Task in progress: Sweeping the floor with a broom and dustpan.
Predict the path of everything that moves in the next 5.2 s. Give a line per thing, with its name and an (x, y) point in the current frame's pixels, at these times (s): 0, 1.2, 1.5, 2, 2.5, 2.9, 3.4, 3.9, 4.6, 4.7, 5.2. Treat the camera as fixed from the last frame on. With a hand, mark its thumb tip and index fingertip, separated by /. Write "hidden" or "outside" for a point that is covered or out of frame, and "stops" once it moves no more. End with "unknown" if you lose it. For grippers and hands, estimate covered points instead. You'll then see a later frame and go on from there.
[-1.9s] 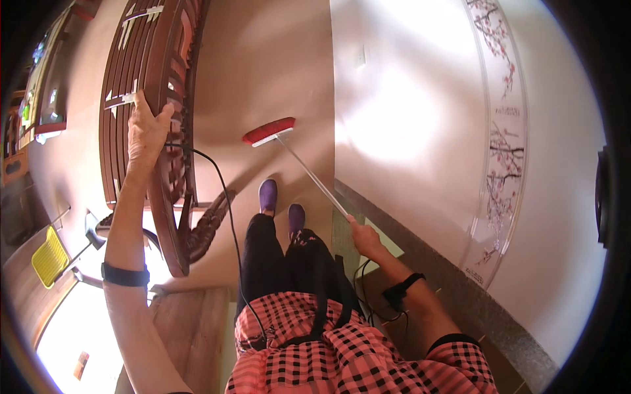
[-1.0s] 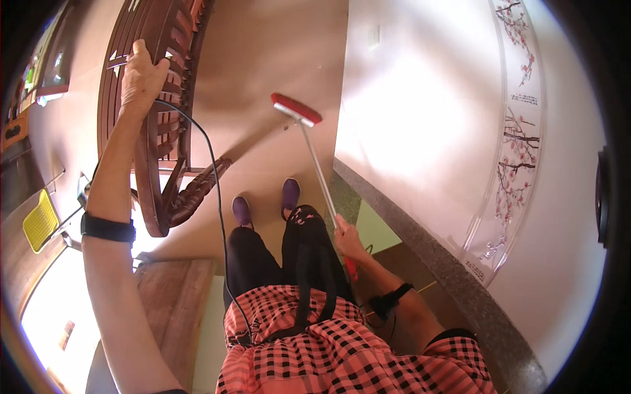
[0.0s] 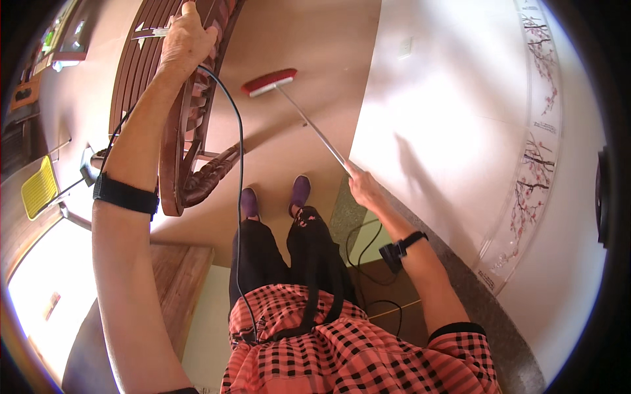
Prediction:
red broom with metal handle: (271, 84) (325, 164) (307, 170) (310, 189) hidden hidden hidden (188, 205) (226, 202) (228, 205) (163, 215)
left hand: (210, 26)/(191, 8) (316, 199)/(310, 192) (243, 262)/(240, 254) (213, 275)/(215, 276) (201, 259)/(204, 258) (169, 251)/(169, 250) (132, 236)/(132, 236) (98, 224)/(98, 224) (50, 211)/(54, 214) (52, 211)/(56, 216) (54, 201)/(56, 201)
right hand: (352, 180)/(350, 162) (360, 267)/(359, 267) (353, 253)/(354, 255) (364, 262)/(366, 269) (353, 256)/(355, 262) (322, 245)/(323, 251) (260, 225)/(261, 230) (197, 221)/(196, 226) (234, 264)/(234, 268) (236, 279)/(237, 283) (162, 281)/(161, 286)

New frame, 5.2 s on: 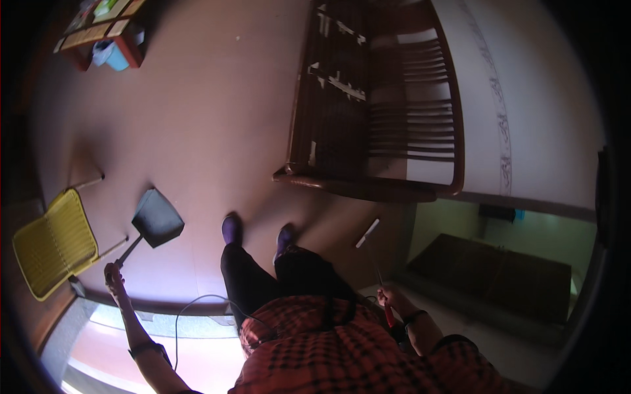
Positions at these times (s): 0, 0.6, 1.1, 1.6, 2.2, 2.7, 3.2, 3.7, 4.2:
red broom with metal handle: (368, 233) (371, 234) (377, 237) (413, 214) (426, 190) (427, 181) (435, 165) (431, 149) (420, 163)
gray long-handled dustpan: (157, 219) (225, 218) (312, 224) (368, 225) (391, 220) (392, 204) (391, 198) (389, 196) (383, 195)
left hand: (112, 268)/(112, 268) (185, 273)/(187, 270) (316, 266)/(314, 262) (396, 241)/(394, 238) (423, 227)/(421, 226) (429, 221)/(428, 219) (429, 216)/(430, 214) (432, 217)/(432, 216) (426, 212)/(425, 211)
right hand: (379, 289)/(383, 292) (354, 291)/(355, 295) (354, 292)/(354, 297) (382, 280)/(378, 283) (414, 260)/(411, 262) (421, 245)/(419, 247) (433, 225)/(431, 226) (437, 193)/(434, 190) (434, 214)/(432, 212)

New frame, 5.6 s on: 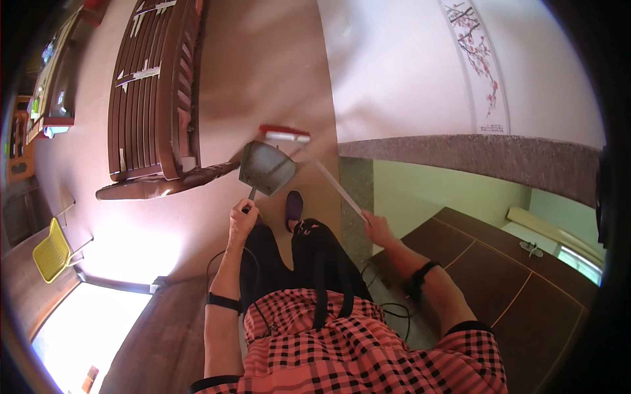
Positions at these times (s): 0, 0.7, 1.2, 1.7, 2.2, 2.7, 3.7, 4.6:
red broom with metal handle: (286, 135) (267, 183) (275, 110) (254, 190) (287, 160) (283, 166) (251, 194) (214, 203)
gray long-handled dustpan: (266, 168) (246, 188) (243, 192) (226, 205) (202, 229) (152, 253) (108, 227) (92, 187)
left hand: (253, 210)/(253, 209) (248, 235)/(247, 233) (243, 255)/(241, 253) (236, 256)/(234, 255) (201, 293)/(200, 290) (183, 306)/(182, 306) (113, 282)/(113, 283) (73, 237)/(76, 236)
right hand: (366, 222)/(363, 213) (357, 253)/(353, 243) (342, 177)/(341, 170) (368, 248)/(360, 237) (361, 217)/(360, 209) (358, 207)/(361, 209) (298, 241)/(301, 244) (228, 286)/(230, 286)

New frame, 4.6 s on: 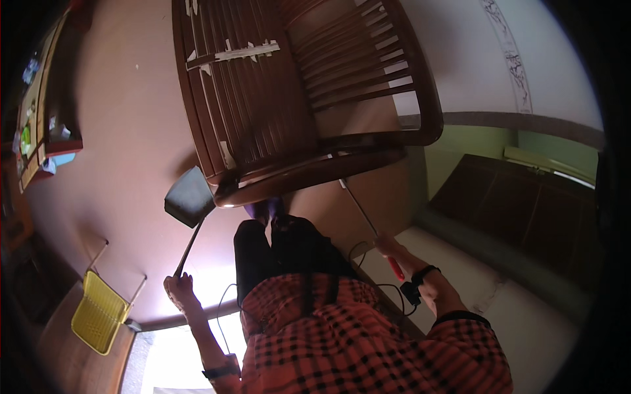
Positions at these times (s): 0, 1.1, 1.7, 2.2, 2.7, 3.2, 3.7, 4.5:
red broom with metal handle: (342, 182) (274, 205) (397, 191) (372, 175) (299, 212) (411, 210) (377, 226) (347, 198)
gray long-handled dustpan: (189, 198) (190, 186) (200, 189) (200, 195) (198, 193) (199, 191) (210, 200) (201, 195)
left hand: (175, 278)/(175, 276) (140, 230)/(137, 232) (141, 232)/(135, 235) (132, 233)/(127, 235) (142, 226)/(137, 225) (124, 232)/(121, 224) (137, 231)/(134, 228) (141, 226)/(136, 227)
right hand: (382, 249)/(383, 248) (293, 300)/(296, 295) (347, 268)/(345, 270) (318, 258)/(320, 257) (257, 317)/(255, 319) (362, 252)/(359, 254) (319, 281)/(317, 283) (284, 301)/(282, 303)

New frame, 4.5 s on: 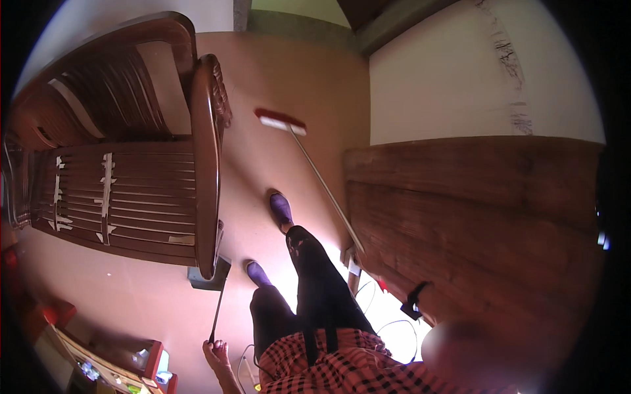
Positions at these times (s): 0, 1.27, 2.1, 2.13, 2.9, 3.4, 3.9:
red broom with metal handle: (282, 123) (252, 227) (293, 221) (292, 225) (249, 222) (277, 252) (302, 270)
gray long-handled dustpan: (211, 276) (201, 293) (215, 291) (217, 289) (202, 300) (203, 320) (208, 338)
left hand: (210, 342)/(209, 346) (219, 337)/(218, 335) (209, 337)/(207, 336) (209, 336)/(208, 335) (218, 329)/(213, 328) (213, 355)/(208, 353) (217, 380)/(212, 378)
right hand: (359, 251)/(361, 254) (352, 299)/(355, 298) (358, 305)/(361, 305) (359, 309)/(362, 309) (334, 296)/(335, 290) (351, 342)/(352, 340) (314, 336)/(315, 334)

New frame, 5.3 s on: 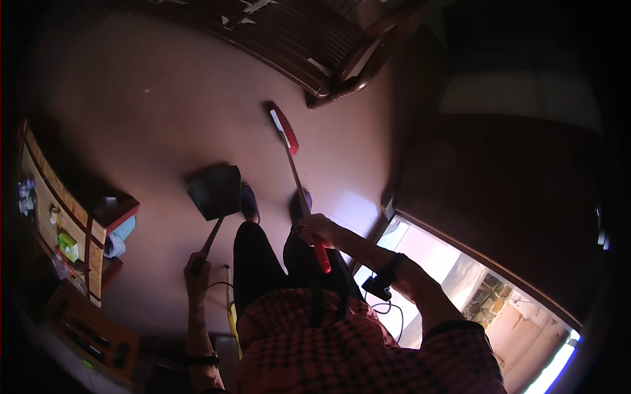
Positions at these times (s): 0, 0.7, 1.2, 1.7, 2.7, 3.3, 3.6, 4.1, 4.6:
red broom with metal handle: (283, 129) (260, 118) (164, 84) (146, 104) (170, 80) (138, 17) (166, 56) (220, 116) (185, 40)
gray long-handled dustpan: (215, 192) (198, 189) (186, 194) (183, 201) (159, 196) (144, 117) (122, 129) (111, 151) (125, 148)
left hand: (208, 263)/(205, 259) (206, 263)/(203, 257) (215, 268)/(210, 260) (224, 278)/(217, 275) (196, 256)/(189, 251) (162, 199)/(156, 193) (135, 200)/(132, 198) (130, 217)/(125, 210) (140, 218)/(136, 211)
right hand: (303, 223)/(305, 227) (345, 220)/(349, 220) (278, 142)/(285, 143) (246, 133)/(248, 127) (300, 123)/(308, 124) (225, 23)/(225, 17) (285, 77)/(285, 68) (341, 188)/(350, 189) (261, 108)/(268, 102)

